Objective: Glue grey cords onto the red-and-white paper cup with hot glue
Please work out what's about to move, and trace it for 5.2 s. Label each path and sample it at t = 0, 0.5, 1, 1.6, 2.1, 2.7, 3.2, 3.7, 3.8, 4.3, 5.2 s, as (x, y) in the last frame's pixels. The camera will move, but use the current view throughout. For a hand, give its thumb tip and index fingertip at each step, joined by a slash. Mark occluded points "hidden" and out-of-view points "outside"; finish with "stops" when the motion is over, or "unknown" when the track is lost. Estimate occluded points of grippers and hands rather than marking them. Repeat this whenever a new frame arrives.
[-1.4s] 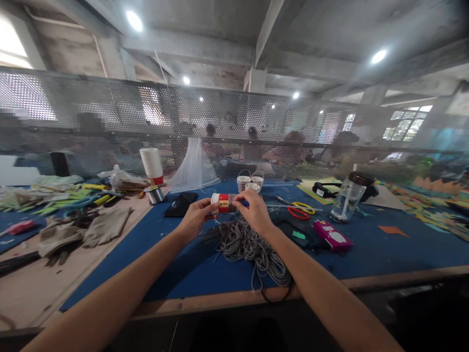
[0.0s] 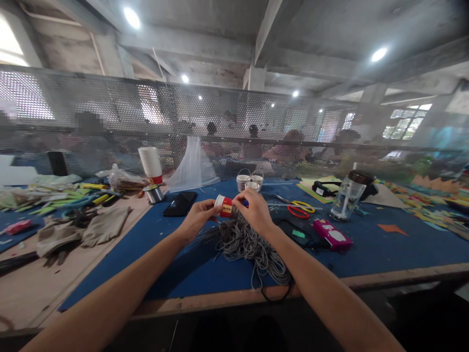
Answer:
red-and-white paper cup: (225, 206) (225, 206) (225, 206) (226, 207) (225, 208) (226, 209) (226, 208) (225, 205) (224, 205) (223, 202) (218, 200)
left hand: (223, 207)/(226, 207) (224, 207)/(226, 208) (224, 207)/(226, 208) (224, 207)/(226, 209) (224, 208)/(226, 211) (225, 208)/(227, 212) (225, 209)/(227, 211) (223, 206)/(225, 208) (222, 205)/(224, 207) (219, 201)/(222, 203) (213, 198)/(215, 199)
right hand: (236, 201)/(236, 202) (236, 201)/(236, 203) (236, 201)/(236, 203) (236, 202)/(236, 203) (236, 203)/(237, 204) (236, 203)/(236, 204) (236, 203)/(237, 204) (236, 199)/(235, 202) (237, 197)/(235, 204) (237, 197)/(237, 194) (253, 208)/(260, 213)

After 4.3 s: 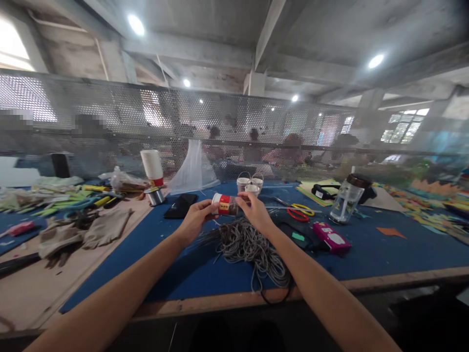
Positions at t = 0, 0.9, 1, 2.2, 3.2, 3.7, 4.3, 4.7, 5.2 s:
red-and-white paper cup: (224, 204) (219, 202) (219, 202) (212, 201) stops
blue hot glue gun: (248, 207) (250, 208) (250, 207) (248, 186) (239, 199) stops
left hand: (220, 203)/(223, 206) (213, 200)/(216, 201) (213, 200)/(216, 201) (209, 198)/(210, 200) stops
right hand: (238, 199)/(238, 196) (253, 211)/(260, 216) (255, 210)/(260, 216) (247, 194)/(248, 191) (233, 205)/(236, 201) stops

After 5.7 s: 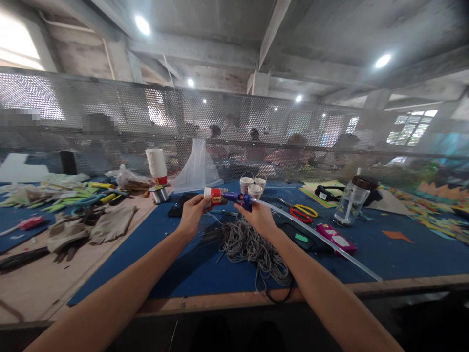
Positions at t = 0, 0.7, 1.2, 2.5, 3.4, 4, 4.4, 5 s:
blue hot glue gun: (242, 199) (241, 200) (241, 200) (240, 201) (240, 203) (244, 196) (249, 191) (251, 201)
right hand: (236, 206)/(241, 200) (237, 206)/(241, 201) (237, 206)/(241, 202) (236, 208)/(241, 203) (236, 209)/(241, 204) (238, 202)/(241, 203) (247, 195)/(247, 203) (251, 203)/(258, 213)

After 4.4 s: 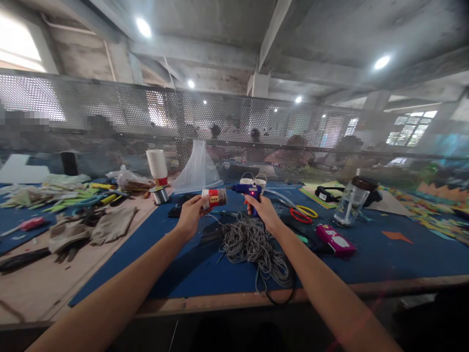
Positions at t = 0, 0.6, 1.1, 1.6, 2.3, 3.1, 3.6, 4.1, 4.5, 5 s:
red-and-white paper cup: (214, 198) (217, 199) (221, 201) (223, 202) (225, 206) (227, 209) stops
blue hot glue gun: (249, 192) (251, 201) (248, 208) hidden hidden hidden hidden hidden hidden hidden
left hand: (210, 196)/(211, 197) (212, 197)/(213, 197) (217, 199)/(218, 201) (219, 201)/(220, 202) (224, 204)/(226, 207) (227, 206)/(229, 209) stops
right hand: (247, 196)/(247, 203) (251, 204)/(258, 213) (253, 205)/(257, 205) (233, 211)/(235, 205) (237, 204)/(238, 204) stops

